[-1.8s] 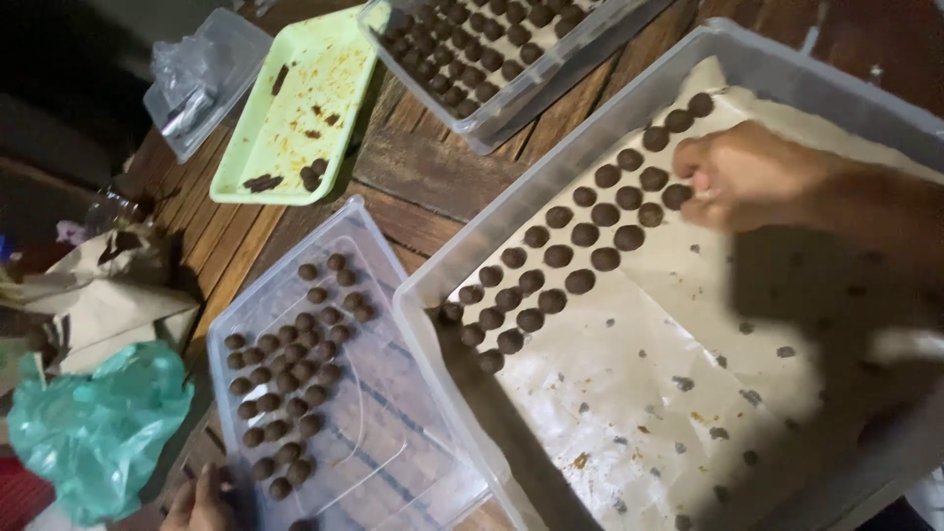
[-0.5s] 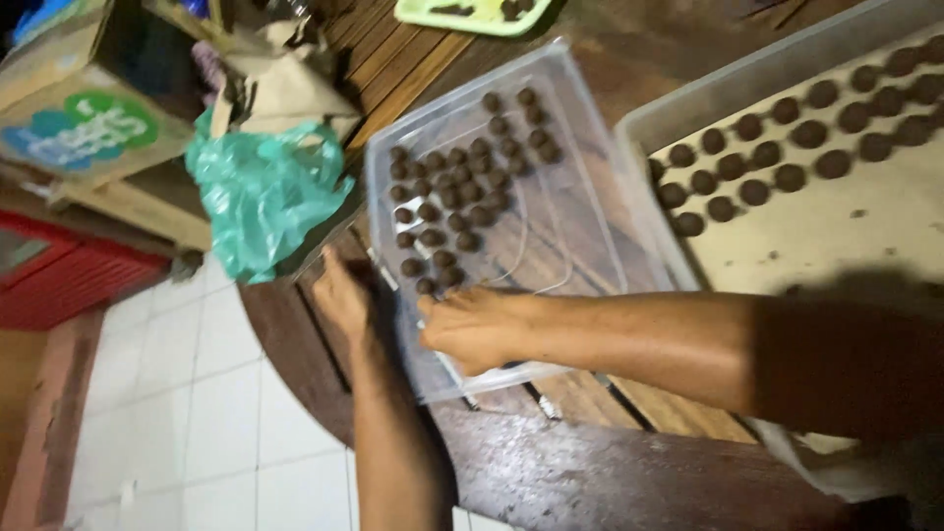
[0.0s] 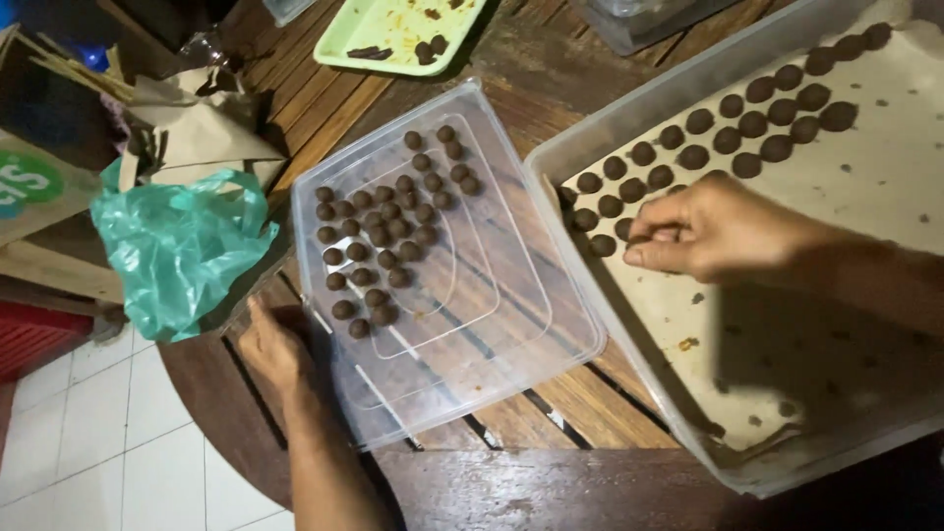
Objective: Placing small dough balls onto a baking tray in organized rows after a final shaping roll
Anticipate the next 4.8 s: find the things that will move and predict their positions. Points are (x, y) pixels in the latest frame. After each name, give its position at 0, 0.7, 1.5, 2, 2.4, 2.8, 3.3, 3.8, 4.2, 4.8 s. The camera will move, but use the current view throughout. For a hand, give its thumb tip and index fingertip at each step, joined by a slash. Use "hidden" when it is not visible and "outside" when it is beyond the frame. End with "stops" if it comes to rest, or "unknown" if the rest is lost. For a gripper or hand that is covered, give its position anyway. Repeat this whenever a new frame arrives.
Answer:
brown dough ball: hidden (654, 285) (653, 302) (641, 306) (632, 307) hidden hidden hidden hidden (640, 304)
brown dough ball: hidden hidden hidden hidden hidden hidden hidden hidden (411, 279) (696, 258)
right hand: (637, 268)/(632, 269) (637, 295)/(642, 285) (639, 308)/(630, 304) (649, 316)/(640, 311) (649, 317)/(632, 301) (534, 263)/(488, 230) (438, 293)/(393, 281) (430, 290)/(414, 280) (426, 297)/(416, 291) (692, 267)/(669, 229)

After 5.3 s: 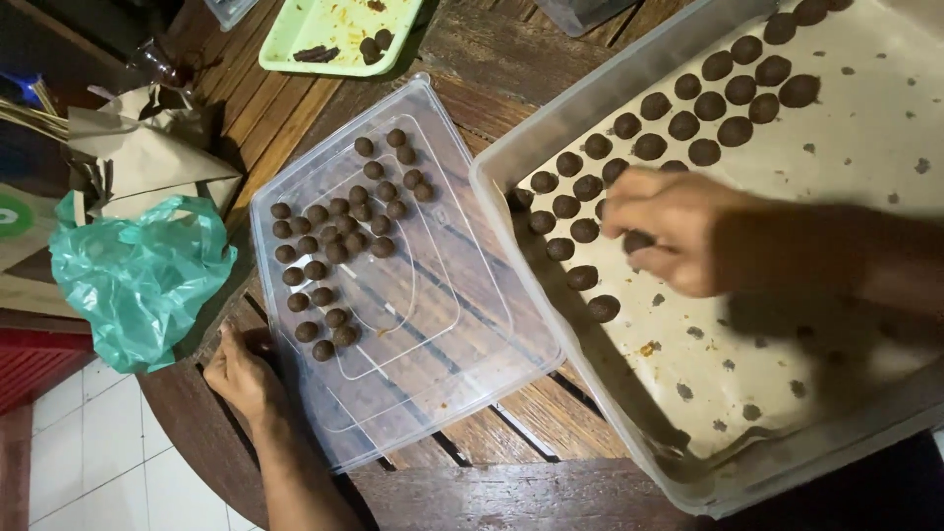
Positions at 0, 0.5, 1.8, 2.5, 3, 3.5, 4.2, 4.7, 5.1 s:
brown dough ball: (637, 243) (612, 252) (610, 262) stops
right hand: (630, 262)/(608, 247) (634, 252)/(625, 245) (668, 219)/(641, 216) (650, 264)/(603, 252) (665, 271)/(614, 244) (657, 269)/(616, 245) (683, 256)/(636, 229) (674, 261)/(625, 233) (678, 271)/(629, 233)

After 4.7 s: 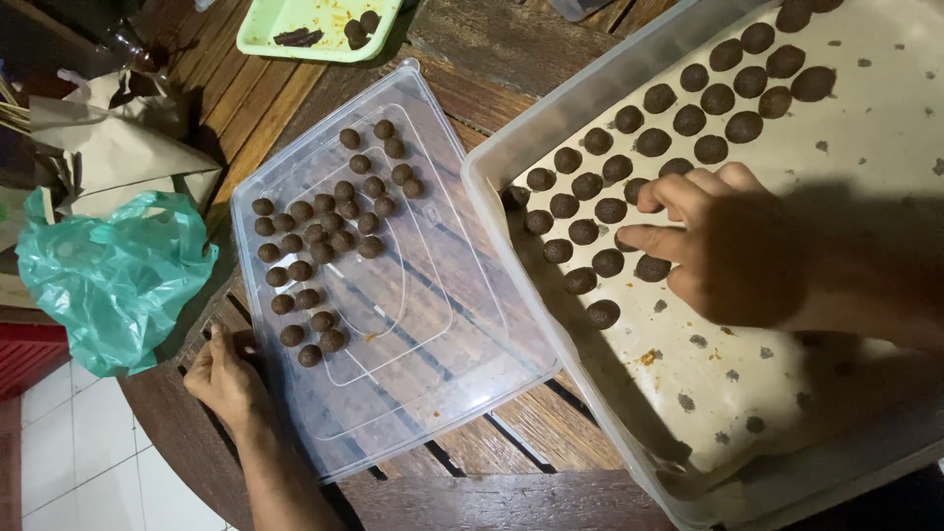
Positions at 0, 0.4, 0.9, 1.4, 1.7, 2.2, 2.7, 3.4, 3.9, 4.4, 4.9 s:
brown dough ball: (652, 268) (652, 268) (652, 268) (652, 266) (640, 284) (631, 292) stops
right hand: (678, 261)/(628, 232) (682, 271)/(631, 232) (684, 267)/(636, 233) (694, 273)/(680, 268) (689, 293)/(646, 279) (681, 311)/(630, 288) (677, 290)/(630, 257) (693, 255)/(649, 226) (695, 298)/(638, 273) (686, 267)/(646, 232) (675, 245)/(705, 239)

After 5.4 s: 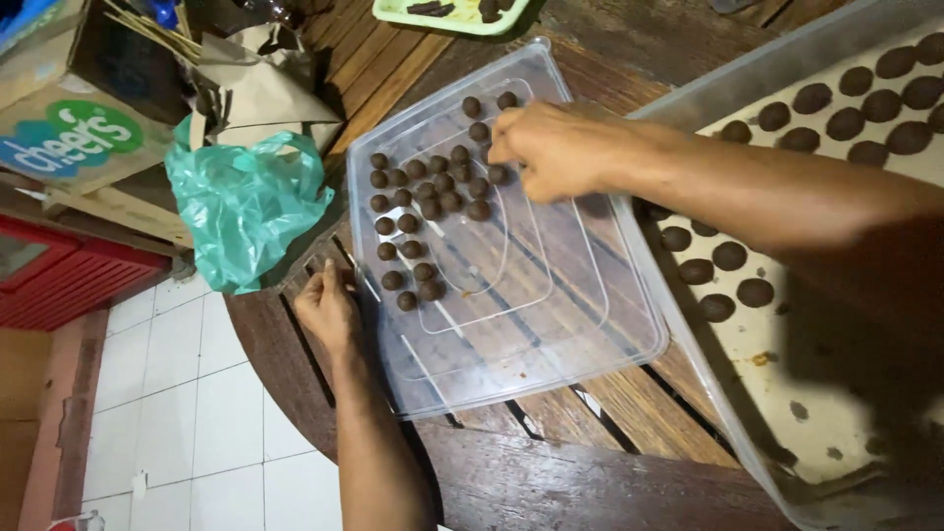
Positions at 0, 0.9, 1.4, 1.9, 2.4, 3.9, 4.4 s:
brown dough ball: hidden hidden (511, 180) (503, 164) (924, 228) (775, 284) (777, 279)
right hand: (546, 174)/(486, 159) (510, 181)/(500, 173) (539, 198)/(522, 195) (514, 183)/(494, 169) outside/(894, 211) (775, 308)/(784, 282) (922, 243)/(936, 227)

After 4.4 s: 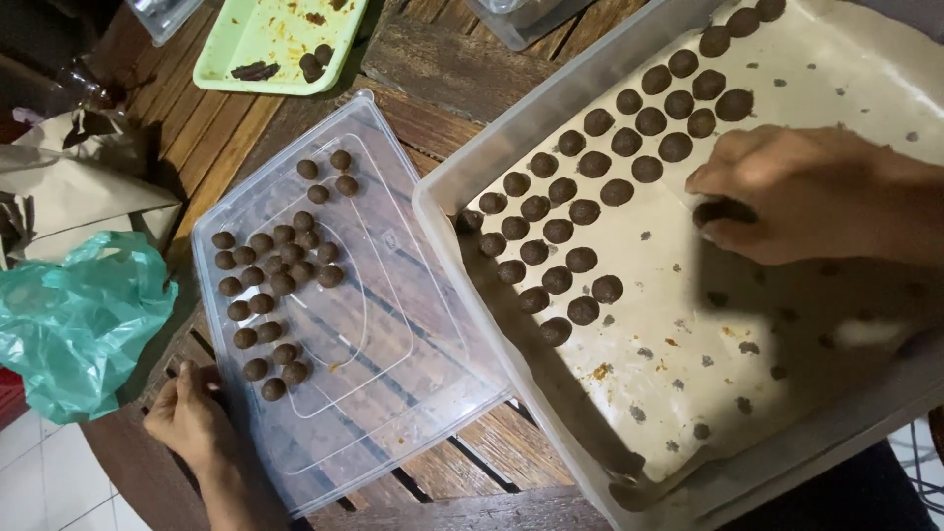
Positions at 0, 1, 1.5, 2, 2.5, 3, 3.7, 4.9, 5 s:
brown dough ball: (710, 215) (610, 239) (608, 240) (608, 240) (608, 240) (608, 240) (608, 240) hidden hidden
brown dough ball: hidden hidden hidden hidden hidden (752, 225) (638, 268) hidden hidden
left hand: (191, 364)/(216, 375) (190, 363)/(217, 375) (192, 363)/(219, 376) (192, 363)/(219, 379) (192, 364)/(220, 376) (190, 366)/(217, 374) (192, 366)/(218, 379) (208, 356)/(224, 362) (209, 354)/(227, 362)
right hand: (714, 231)/(723, 214) (614, 264)/(603, 223) (669, 234)/(658, 217) (677, 221)/(668, 202) (690, 235)/(626, 218) (750, 243)/(723, 205) (679, 263)/(620, 254) (361, 281)/(314, 260) (340, 275)/(284, 242)

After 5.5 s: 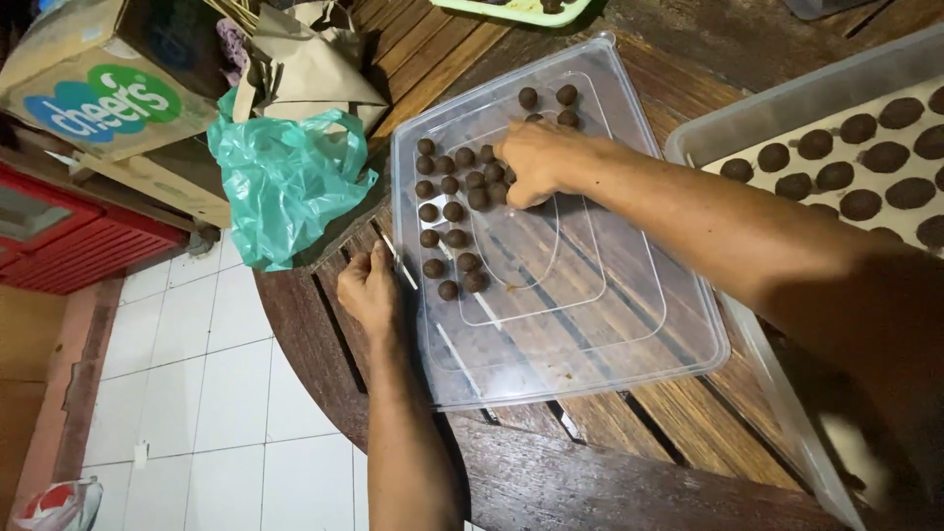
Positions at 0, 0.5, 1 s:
handful of brown dough balls: (507, 176) (507, 202) (600, 216)
left hand: (380, 246)/(387, 261) (381, 245)/(388, 260) (344, 244)/(336, 242)
right hand: (519, 202)/(509, 173) (525, 240)/(507, 215) (599, 236)/(578, 219)

